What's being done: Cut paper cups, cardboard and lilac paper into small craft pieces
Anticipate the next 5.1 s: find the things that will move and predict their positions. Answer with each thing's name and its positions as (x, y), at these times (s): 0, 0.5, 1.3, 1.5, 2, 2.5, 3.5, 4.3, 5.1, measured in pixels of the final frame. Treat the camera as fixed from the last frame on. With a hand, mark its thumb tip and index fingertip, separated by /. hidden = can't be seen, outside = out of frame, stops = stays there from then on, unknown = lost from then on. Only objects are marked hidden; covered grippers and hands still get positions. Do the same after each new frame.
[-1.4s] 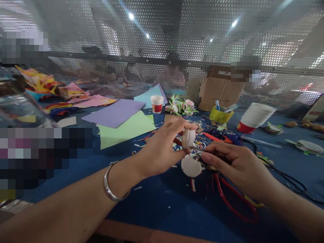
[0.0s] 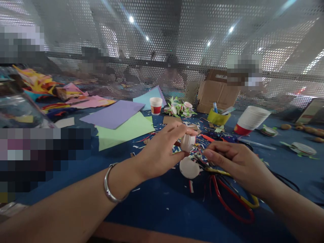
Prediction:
white paper cup base: (188, 143) (188, 142) (198, 166) (196, 163) (191, 166) (192, 171) (194, 176) (195, 155) (197, 156)
small metal snips: (201, 149) (202, 148) (212, 151) (211, 151) (209, 151) (208, 152) (207, 152) (204, 147) (206, 146)
left hand: (187, 152)/(199, 137) (197, 151)/(195, 140) (210, 150)/(202, 171) (212, 154)/(202, 160) (202, 149)/(197, 172) (204, 153)/(200, 175) (199, 171)/(201, 171) (203, 150)/(196, 153) (203, 146)/(199, 155)
right hand: (202, 151)/(205, 165) (201, 153)/(206, 161) (200, 156)/(202, 159) (204, 154)/(205, 158) (200, 161)/(202, 164) (199, 167)/(203, 167) (201, 164)/(202, 166) (204, 151)/(205, 157) (206, 152)/(208, 161)

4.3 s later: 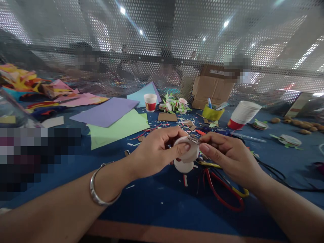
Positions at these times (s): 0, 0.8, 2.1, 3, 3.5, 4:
white paper cup base: (186, 150) (188, 151) (193, 150) (174, 166) (163, 172) (163, 172)
white paper cup base with red trim: (184, 166) (184, 166) (184, 166) (184, 166) (183, 164) (181, 144)
small metal snips: (196, 142) (198, 140) (201, 141) (209, 138) (209, 143) (215, 134)
left hand: (195, 145)/(189, 148) (195, 141)/(191, 150) (195, 140)/(187, 157) (187, 151)/(184, 160) (185, 162)/(176, 156) (176, 138)/(172, 139)
right hand: (196, 145)/(198, 152) (198, 147)/(200, 155) (203, 146)/(207, 156) (199, 140)/(205, 146) (195, 144)/(205, 149) (203, 134)/(211, 139)

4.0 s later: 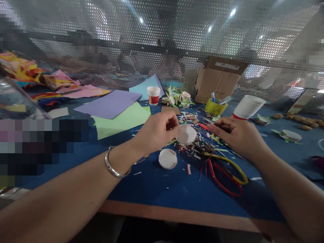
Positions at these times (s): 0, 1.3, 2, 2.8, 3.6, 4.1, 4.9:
white paper cup base: (168, 159) (167, 160) (192, 142) (194, 136) (204, 138) (202, 138) (196, 143)
white paper cup base with red trim: (186, 134) (175, 122) (186, 138) (185, 136) (192, 138) (189, 137) (186, 142)
left hand: (180, 129)/(177, 130) (178, 121)/(176, 116) (190, 136)/(192, 129) (194, 130)/(198, 128) (192, 136)/(202, 124) (194, 128)/(201, 125) (198, 133)/(202, 134)
right hand: (207, 126)/(214, 132) (176, 168)/(174, 166) (198, 134)/(198, 141) (193, 144)/(192, 126) (197, 152)/(203, 128) (197, 151)/(200, 126) (194, 154)/(195, 132)

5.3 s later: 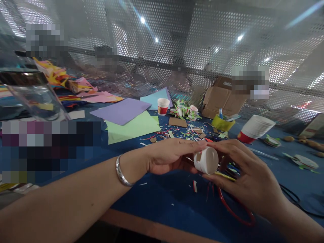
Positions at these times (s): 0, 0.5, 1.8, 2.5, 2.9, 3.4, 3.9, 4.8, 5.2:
white paper cup base: (209, 161) (205, 161) (216, 154) (220, 154) (217, 156) (215, 153) (213, 153) (218, 156) (219, 160)
white paper cup base with red trim: (198, 159) (194, 159) (207, 151) (212, 150) (209, 153) (207, 151) (206, 151) (210, 153) (211, 156)
left hand: (211, 142)/(211, 156) (211, 148)/(214, 155) (215, 167)/(212, 145) (216, 168)/(207, 151) (217, 172)/(208, 162) (215, 165)/(204, 159) (215, 164)/(202, 160) (217, 173)/(201, 163) (218, 181)/(202, 167)
right hand: (205, 173)/(207, 146) (205, 170)/(202, 145) (212, 160)/(215, 141) (222, 156)/(221, 141) (214, 158)/(218, 141) (211, 158)/(215, 143) (211, 159)/(215, 144) (216, 165)/(222, 149) (216, 169)/(222, 153)

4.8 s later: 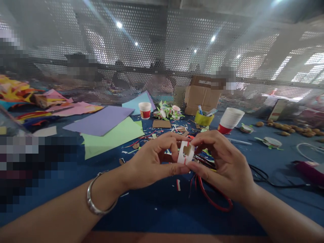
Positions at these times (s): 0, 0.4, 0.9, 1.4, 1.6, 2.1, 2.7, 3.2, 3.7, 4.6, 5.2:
white paper cup base: (189, 154) (189, 158) (184, 160) (176, 172) (174, 179) (184, 151) (187, 152) (187, 154) (187, 153) (189, 156) (189, 158)
white paper cup base with red trim: (182, 153) (182, 156) (178, 158) (171, 170) (169, 177) (179, 150) (182, 151) (183, 154) (182, 152) (185, 155) (184, 156)
left hand: (189, 172)/(174, 164) (189, 179)/(174, 168) (186, 179)/(175, 161) (175, 192)/(173, 170) (171, 199)/(169, 178) (185, 165)/(176, 157) (189, 169)/(180, 159) (192, 170)/(184, 159) (189, 168)/(180, 155) (193, 172)/(189, 149) (192, 180)/(189, 148)
right hand: (189, 163)/(192, 147) (188, 167)/(192, 151) (186, 167)/(186, 154) (188, 169)/(180, 170) (185, 174)/(181, 176) (192, 153)/(190, 154) (188, 160)/(189, 165) (190, 162)/(192, 168) (188, 166)/(187, 170) (192, 164)/(193, 173) (190, 168)/(187, 169)

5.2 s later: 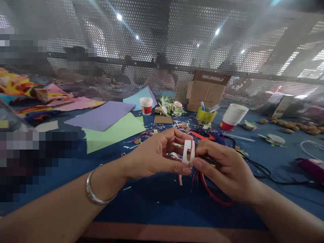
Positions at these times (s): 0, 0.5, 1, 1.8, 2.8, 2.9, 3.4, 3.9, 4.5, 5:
white paper cup base: (192, 153) (184, 140) (185, 145) (187, 142) (187, 139) (187, 139) (186, 140) (182, 140) (184, 146) (186, 145)
white paper cup base with red trim: (187, 151) (180, 142) (181, 146) (181, 142) (182, 140) (182, 141) (181, 142) (179, 143) (181, 150) (183, 148)
left hand: (196, 174)/(192, 143) (182, 128)/(187, 138) (183, 131)/(186, 144) (190, 154)/(190, 134) (190, 151)/(187, 124) (191, 151)/(187, 125) (191, 151)/(186, 126) (193, 151)/(177, 138) (188, 156)/(183, 150) (187, 154)/(185, 147)
right hand: (193, 163)/(190, 164) (195, 152)/(194, 145) (189, 153)/(189, 151) (192, 154)/(189, 138) (194, 150)/(186, 135) (194, 150)/(186, 135) (194, 151)/(184, 135) (192, 152)/(186, 139) (195, 150)/(187, 145) (196, 149)/(189, 140)

